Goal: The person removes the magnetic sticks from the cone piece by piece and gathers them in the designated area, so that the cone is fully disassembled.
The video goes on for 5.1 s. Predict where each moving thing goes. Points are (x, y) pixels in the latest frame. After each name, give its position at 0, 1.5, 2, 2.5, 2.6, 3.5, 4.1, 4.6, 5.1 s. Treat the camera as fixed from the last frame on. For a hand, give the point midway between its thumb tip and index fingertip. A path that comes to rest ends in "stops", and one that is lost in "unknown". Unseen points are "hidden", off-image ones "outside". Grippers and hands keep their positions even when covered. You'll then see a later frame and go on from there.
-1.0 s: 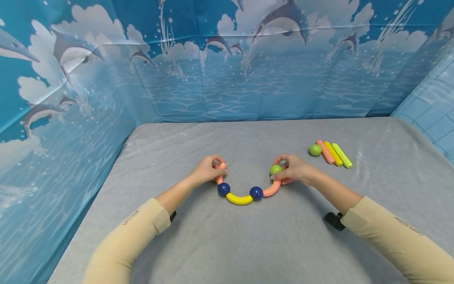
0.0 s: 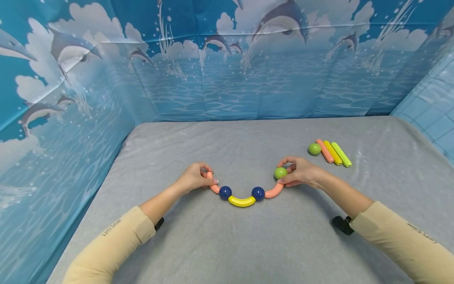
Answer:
green magnetic ball: (281, 174) (279, 173) (280, 173) (285, 167) (287, 165) (314, 159) stops
left hand: (222, 177) (281, 190) stops
right hand: (285, 175) (284, 175) (285, 176) (289, 170) (291, 169) (318, 161) (323, 161) (324, 160) (326, 158)

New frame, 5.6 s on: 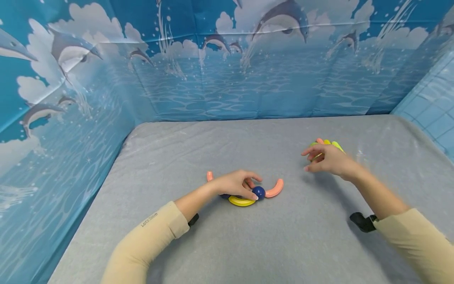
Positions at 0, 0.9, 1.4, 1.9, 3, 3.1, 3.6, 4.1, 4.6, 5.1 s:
pink curved magnetic stick: (276, 190) (274, 191) (274, 193) (274, 193) (296, 161) (296, 159) (293, 156) stops
left hand: (266, 190) (268, 194) (268, 194) (267, 194) (267, 194) (267, 194) (267, 194) (266, 194) (256, 195) (253, 203)
right hand: (309, 163) (276, 192) (275, 198) (274, 199) (296, 153) (297, 152) (297, 148) (296, 146) (278, 168) (263, 191)

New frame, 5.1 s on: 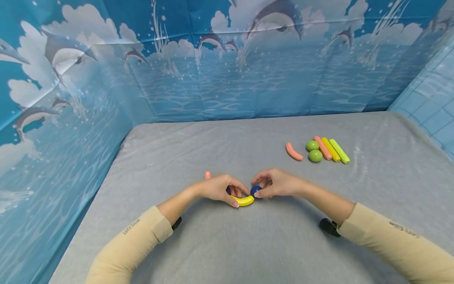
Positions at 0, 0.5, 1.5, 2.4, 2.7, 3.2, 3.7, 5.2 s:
dark blue magnetic ball: (256, 192) (256, 192) (258, 191) (304, 173) (323, 169) (326, 167) (323, 166) (322, 166)
left hand: (251, 201) (251, 201) (252, 200) (252, 201) (253, 201) (253, 201) (252, 200) (241, 192)
right hand: (261, 189) (259, 196) (261, 196) (304, 175) (323, 172) (327, 169) (326, 167) (326, 160)

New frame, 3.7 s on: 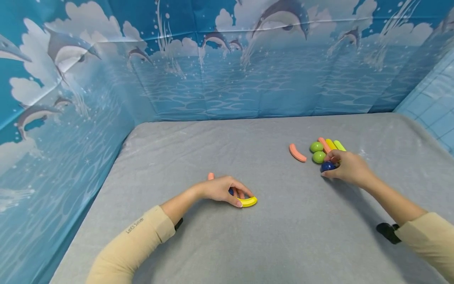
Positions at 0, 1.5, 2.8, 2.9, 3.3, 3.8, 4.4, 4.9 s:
yellow curved magnetic stick: (247, 203) (244, 203) (243, 204) (243, 204) (243, 204) (243, 203) (249, 196) (280, 174)
pink curved magnetic stick: (211, 177) hidden (216, 187) stops
left hand: (255, 202) (243, 193) (237, 194) stops
right hand: (330, 170) (330, 163) (246, 200) (244, 201) (245, 204) (245, 204) (249, 194) (281, 169)

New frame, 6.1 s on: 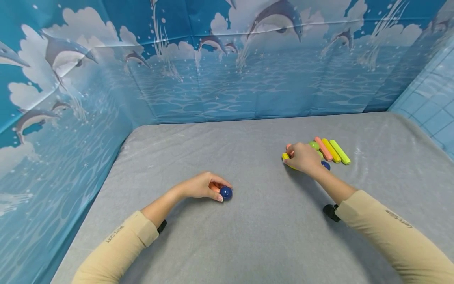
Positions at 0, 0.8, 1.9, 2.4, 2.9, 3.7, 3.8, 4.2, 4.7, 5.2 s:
dark blue magnetic ball: (226, 193) (226, 193) (225, 193) (228, 190) (234, 181) (238, 164) (240, 164) (242, 169) (249, 175) (264, 173)
pink curved magnetic stick: (215, 188) (215, 188) (213, 188) (214, 187) (218, 183) (220, 161) (221, 160) (225, 161) (233, 168) (237, 167)
left hand: (234, 194) (235, 194) (226, 195) (229, 195) (234, 188) (225, 152) (226, 151) (229, 152) (240, 157) (245, 157)
right hand: (293, 158) (294, 158) (239, 187) (231, 191) (236, 181) (241, 163) (242, 162) (243, 168) (250, 176) (266, 174)

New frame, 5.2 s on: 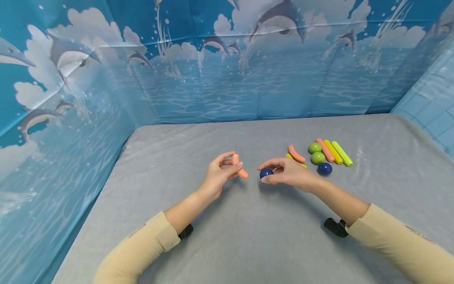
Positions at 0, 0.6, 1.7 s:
dark blue magnetic ball: (266, 174) (301, 169) (331, 183)
pink curved magnetic stick: (238, 168) (257, 162) (283, 162)
left hand: (247, 157) (266, 152) (292, 154)
right hand: (267, 175) (302, 169) (330, 183)

